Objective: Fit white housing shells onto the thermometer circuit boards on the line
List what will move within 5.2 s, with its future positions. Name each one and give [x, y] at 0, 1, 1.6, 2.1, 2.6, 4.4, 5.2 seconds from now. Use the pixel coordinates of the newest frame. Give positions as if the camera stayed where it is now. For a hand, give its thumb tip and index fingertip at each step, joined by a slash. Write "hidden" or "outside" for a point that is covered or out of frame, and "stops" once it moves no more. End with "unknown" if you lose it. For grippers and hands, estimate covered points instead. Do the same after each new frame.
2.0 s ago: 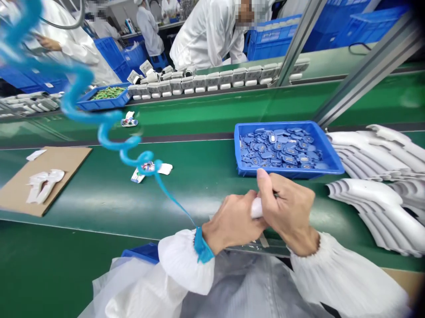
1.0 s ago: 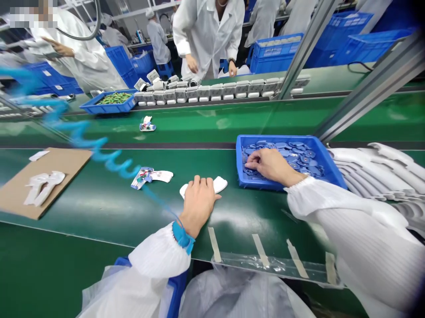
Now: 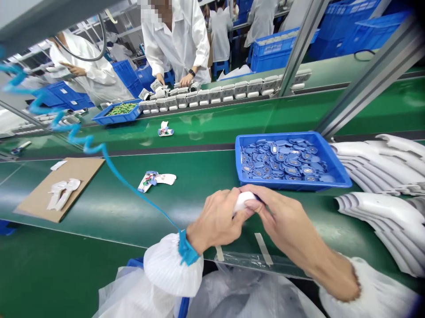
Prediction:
white thermometer body: [244, 202] [229, 217] [229, 220] [176, 123] hidden [215, 124] [215, 124]
thermometer body with circuit board: [165, 130] [165, 130] [165, 130] [165, 130] [212, 121] [252, 214] [251, 226]
left hand: [250, 205]/[245, 203] [214, 190]/[217, 209] [214, 189]/[207, 200] [198, 121]/[193, 118] [211, 97]/[210, 110] [258, 202]/[260, 207] [253, 234]/[259, 229]
right hand: [250, 196]/[239, 191] [240, 215]/[241, 232] [257, 222]/[249, 219] unknown

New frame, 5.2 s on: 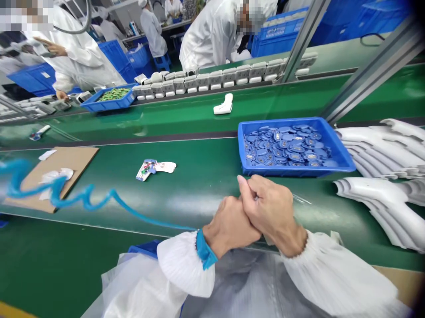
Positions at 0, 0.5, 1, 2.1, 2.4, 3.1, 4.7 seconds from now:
thermometer body with circuit board: [256, 212] [263, 236] [257, 206] [241, 176] [245, 181] [248, 204] [222, 105]
thermometer body with circuit board: [155, 168] [155, 168] [155, 168] [155, 168] [155, 168] [155, 168] [167, 168]
white housing shell: hidden hidden [257, 204] [238, 179] [242, 184] [243, 207] hidden
left hand: [256, 219]/[261, 215] [262, 219]/[264, 209] [263, 217]/[258, 203] [250, 181]/[245, 177] [251, 185]/[249, 180] [235, 178]/[227, 196] [166, 172]/[162, 171]
right hand: [238, 180]/[252, 203] [250, 178]/[262, 204] [257, 178]/[258, 198] [251, 168]/[247, 167] [249, 181]/[242, 169] [246, 211]/[244, 208] [247, 203]/[243, 196]

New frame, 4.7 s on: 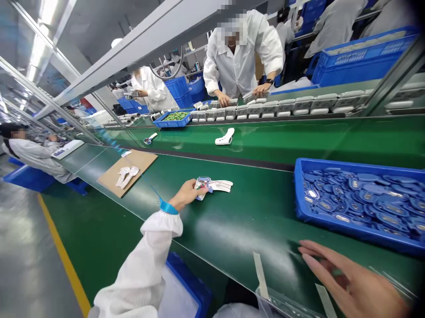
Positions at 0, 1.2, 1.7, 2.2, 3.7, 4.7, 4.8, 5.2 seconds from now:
thermometer body with circuit board: [211, 185] [369, 293] [364, 272] [333, 261] [267, 222] [309, 228] [312, 230] [325, 246]
white housing shell: hidden hidden hidden hidden [261, 225] [298, 227] [301, 229] [313, 245]
left hand: [210, 189]/[205, 187] [358, 297]/[328, 263] [338, 248]/[327, 257] [336, 253]/[329, 252] [253, 228]/[253, 214] [313, 239]/[304, 227] [315, 242]/[310, 226] [316, 246]/[303, 238]
right hand: [305, 257]/[297, 245] outside unknown

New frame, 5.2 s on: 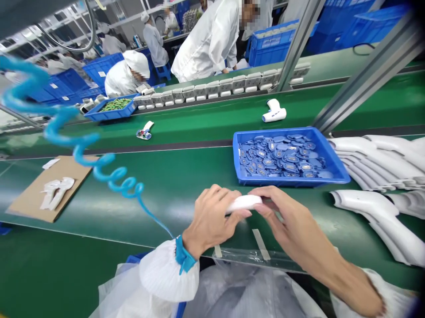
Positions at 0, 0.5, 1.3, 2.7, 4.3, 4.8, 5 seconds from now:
thermometer body with circuit board: [243, 204] [241, 217] [227, 218] [233, 104] stops
thermometer body with circuit board: [145, 132] [145, 132] [145, 132] hidden [247, 208] [239, 211] [239, 216]
white housing shell: [243, 204] [241, 212] [223, 214] hidden hidden hidden hidden
left hand: [245, 204]/[239, 200] [227, 187]/[222, 205] [206, 180]/[213, 200] unknown
right hand: [258, 201]/[251, 198] [242, 219]/[241, 210] [225, 224]/[226, 226] [268, 211]/[258, 211] [316, 198]/[320, 207] unknown

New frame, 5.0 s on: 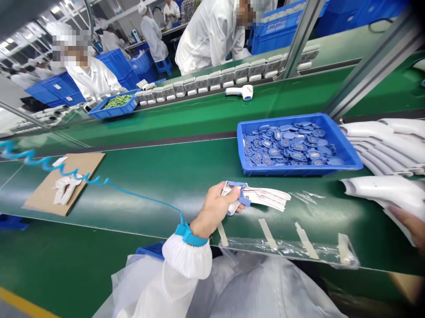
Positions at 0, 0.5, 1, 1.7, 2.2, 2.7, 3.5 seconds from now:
thermometer body with circuit board: [249, 196] [254, 205] [247, 218] [227, 193] [216, 170] [228, 188] [235, 175]
white housing shell: hidden [252, 200] [249, 214] [229, 197] [217, 173] [230, 191] [236, 180]
left hand: [247, 186]/[244, 191] [259, 200]/[252, 195] [262, 220]/[263, 210] [226, 203]/[219, 197] [221, 178]/[217, 176] [236, 174]/[235, 178] [244, 183]/[243, 173]

